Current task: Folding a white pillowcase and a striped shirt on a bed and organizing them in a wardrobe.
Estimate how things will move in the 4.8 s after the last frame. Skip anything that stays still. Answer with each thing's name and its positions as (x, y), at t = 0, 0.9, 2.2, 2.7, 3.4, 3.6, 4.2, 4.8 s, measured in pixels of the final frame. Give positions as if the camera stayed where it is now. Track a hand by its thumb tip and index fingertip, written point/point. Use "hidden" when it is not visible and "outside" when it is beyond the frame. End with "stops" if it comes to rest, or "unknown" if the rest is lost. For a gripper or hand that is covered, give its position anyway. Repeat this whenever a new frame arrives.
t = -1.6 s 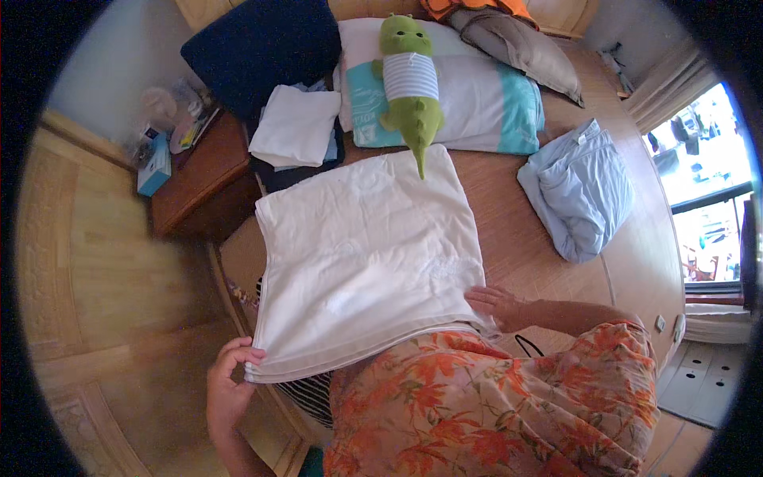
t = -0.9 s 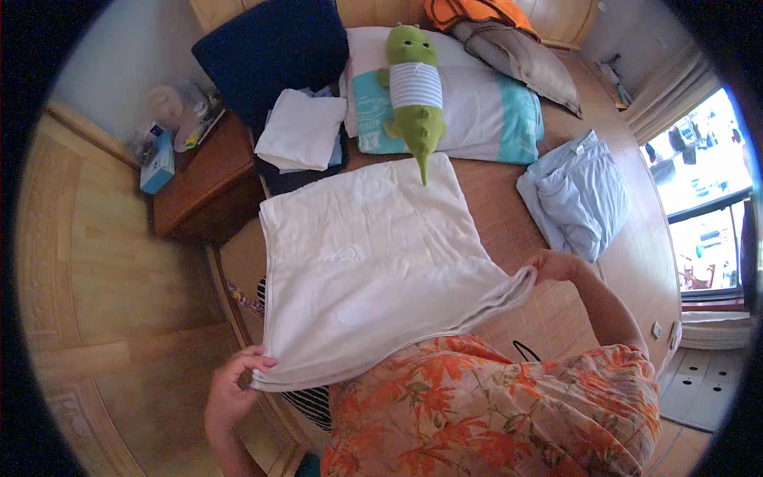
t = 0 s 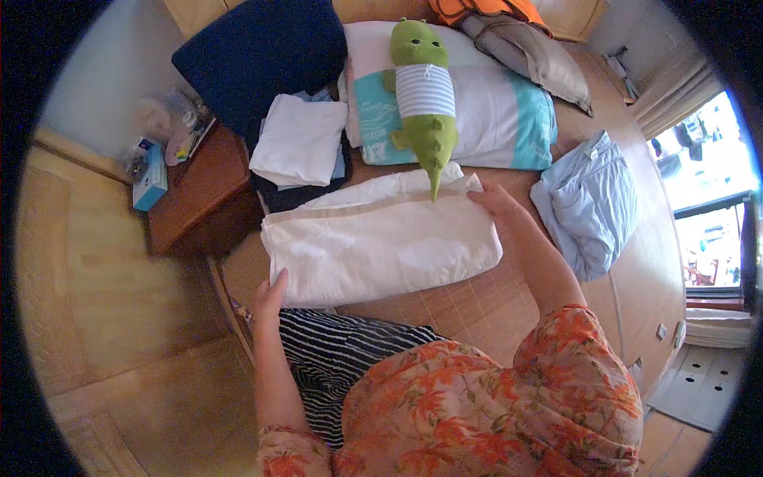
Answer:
white pillowcase: (381, 244) (363, 244) (426, 252) (421, 251) (420, 249) (418, 249) (425, 253) (423, 253)
left hand: (281, 269)/(281, 273) (276, 294)/(271, 284) (329, 282)/(318, 282) (340, 300)/(331, 272) (334, 287)/(325, 284) (327, 283)/(318, 280) (402, 301)/(403, 271) (379, 292)/(376, 265)
right hand: (467, 193)/(464, 188) (457, 216)/(462, 215) (518, 221)/(520, 219) (381, 228)/(376, 201) (386, 204)/(386, 196) (391, 207)/(387, 197) (406, 247)/(397, 219) (485, 237)/(487, 210)

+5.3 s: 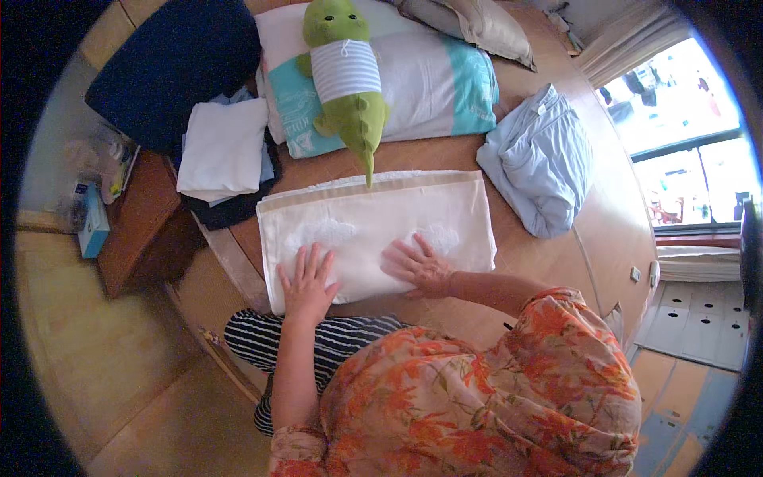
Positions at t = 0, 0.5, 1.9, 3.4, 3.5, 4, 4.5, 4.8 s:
left hand: (337, 284)/(330, 253) (326, 292)/(322, 271) (265, 274)/(250, 278) (269, 276)/(259, 278) (268, 278)/(258, 280) (267, 281)/(249, 277) (271, 285)/(256, 274) (313, 281)/(305, 254)

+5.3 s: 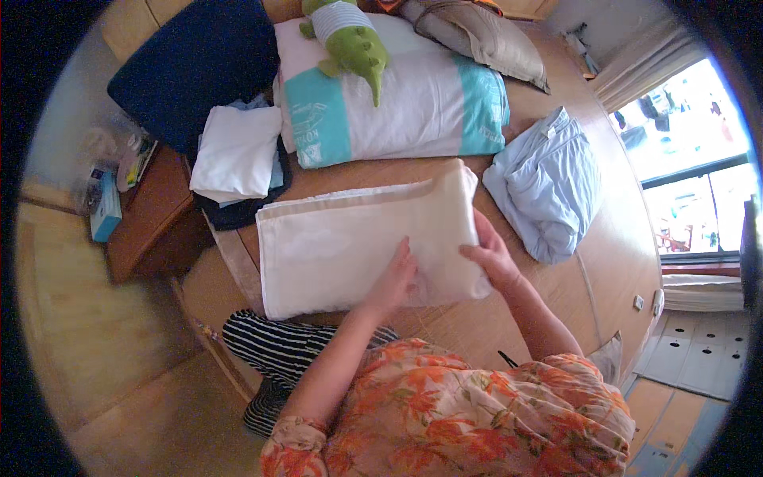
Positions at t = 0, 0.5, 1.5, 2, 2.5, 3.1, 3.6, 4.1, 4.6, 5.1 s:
white pillowcase: (376, 246) (337, 248) (341, 251) (336, 253) (333, 256) (330, 254) (333, 257) (338, 251) (315, 238) (319, 259)
left hand: (416, 256)/(406, 240) (342, 261)/(334, 249) (355, 295)/(343, 264) (377, 267)/(353, 236) (311, 232)/(333, 230) (314, 281)/(296, 268) (309, 281)/(294, 269) (312, 277)/(290, 257) (325, 274)/(322, 257) (297, 325)/(314, 314)
right hand: (463, 250)/(464, 208) (347, 266)/(368, 227) (381, 210)/(383, 182) (398, 250)/(400, 229) (312, 280)/(320, 237) (313, 247)/(307, 223) (302, 217)/(302, 194) (395, 215)/(398, 210) (311, 277)/(310, 233) (330, 318)/(311, 290)

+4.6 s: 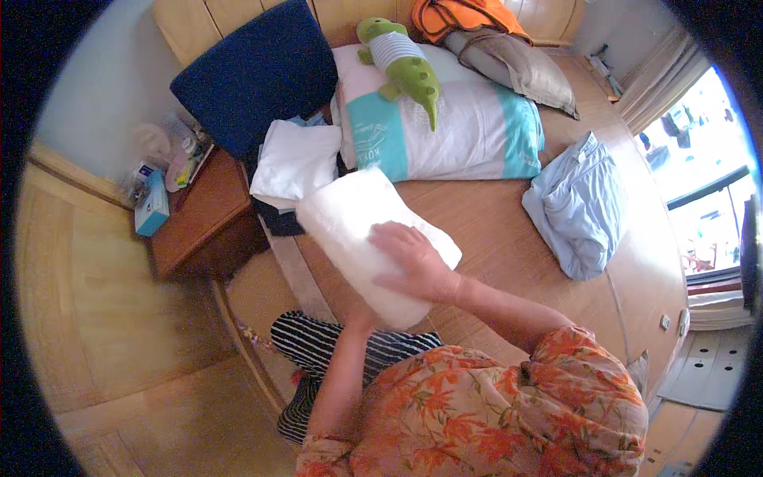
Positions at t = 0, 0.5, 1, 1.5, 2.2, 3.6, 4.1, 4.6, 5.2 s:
white pillowcase: (377, 244) (377, 266) (375, 271) (373, 271) (376, 272) (385, 261) (383, 259) (385, 253) (387, 271)
left hand: (381, 281)/(377, 266) (372, 310)/(386, 304) outside outside (320, 257)/(305, 228) (349, 282)/(322, 254) (346, 268)/(322, 244) (336, 244)/(329, 233) (363, 326)/(343, 308)
right hand: (378, 276)/(378, 237) (383, 322)/(367, 294) (380, 324)/(363, 297) (381, 323)/(363, 297) (414, 328)/(407, 296) (431, 272)/(433, 232) (425, 248)/(436, 201) (425, 236)/(425, 208) (455, 275)/(441, 253)

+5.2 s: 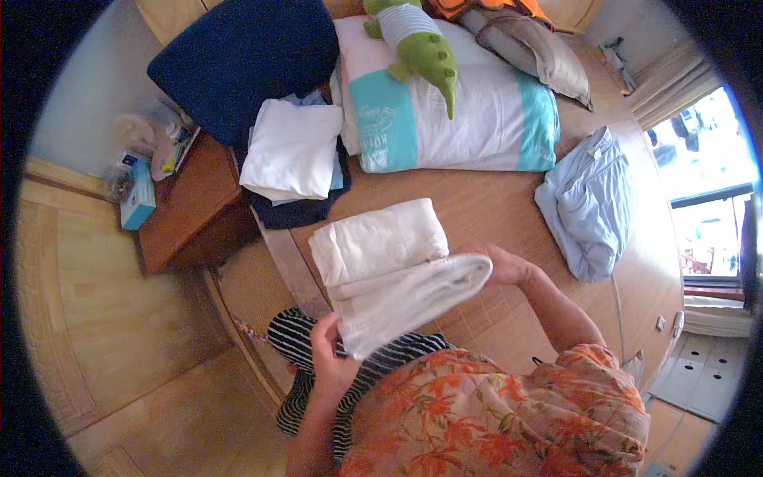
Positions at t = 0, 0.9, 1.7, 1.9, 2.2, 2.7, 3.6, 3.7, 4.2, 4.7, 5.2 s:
white pillowcase: (391, 277) (396, 294) (380, 248) (379, 263) (379, 255) (378, 254) (383, 258) (381, 258) stops
left hand: (366, 338)/(344, 320) (369, 381)/(384, 367) (344, 263)/(330, 257) (346, 255)/(325, 241) (340, 266)/(326, 256) (436, 284)/(441, 250) (370, 261)/(363, 233) (365, 265)/(359, 243) (368, 300)/(371, 288) (344, 289)/(347, 281) (341, 282)/(345, 274)
right hand: (463, 279)/(448, 254) (432, 257)/(406, 238) (411, 194)/(397, 178) (424, 228)/(399, 212) (418, 210)/(400, 192) (427, 209)/(410, 194) (377, 232)/(358, 221) (371, 225)/(351, 215) (374, 228)/(352, 224) (384, 266)/(373, 265) (366, 277)/(363, 276)

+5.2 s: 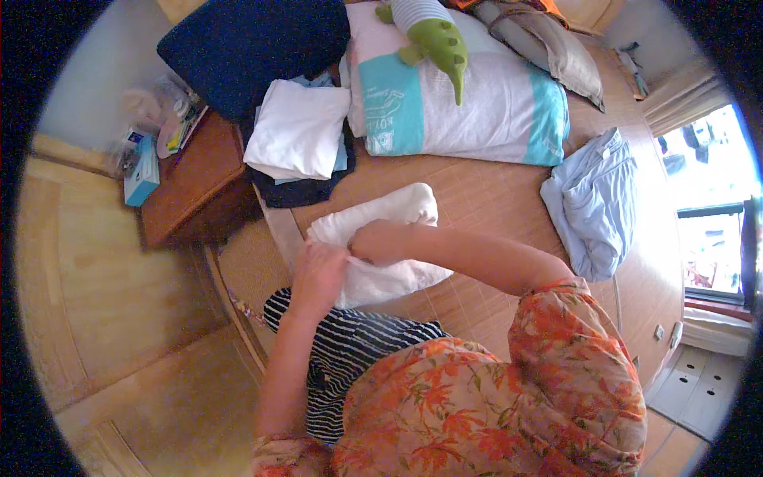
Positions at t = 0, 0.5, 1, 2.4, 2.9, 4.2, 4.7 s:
white pillowcase: (381, 246) (383, 249) (384, 247) (387, 246) (391, 249) (389, 267) (395, 272)
left hand: (341, 262)/(345, 253) (340, 249)/(344, 240) (340, 257)/(342, 252) (421, 251)/(419, 227) (411, 260)/(410, 239) (363, 282)/(342, 273) (363, 265)/(366, 257)
right hand: (366, 259)/(363, 258) (374, 263)/(373, 259) (435, 243)/(433, 230) (432, 255)/(437, 244) (425, 244)/(429, 237) (428, 287)/(432, 271) (407, 290)/(406, 284)

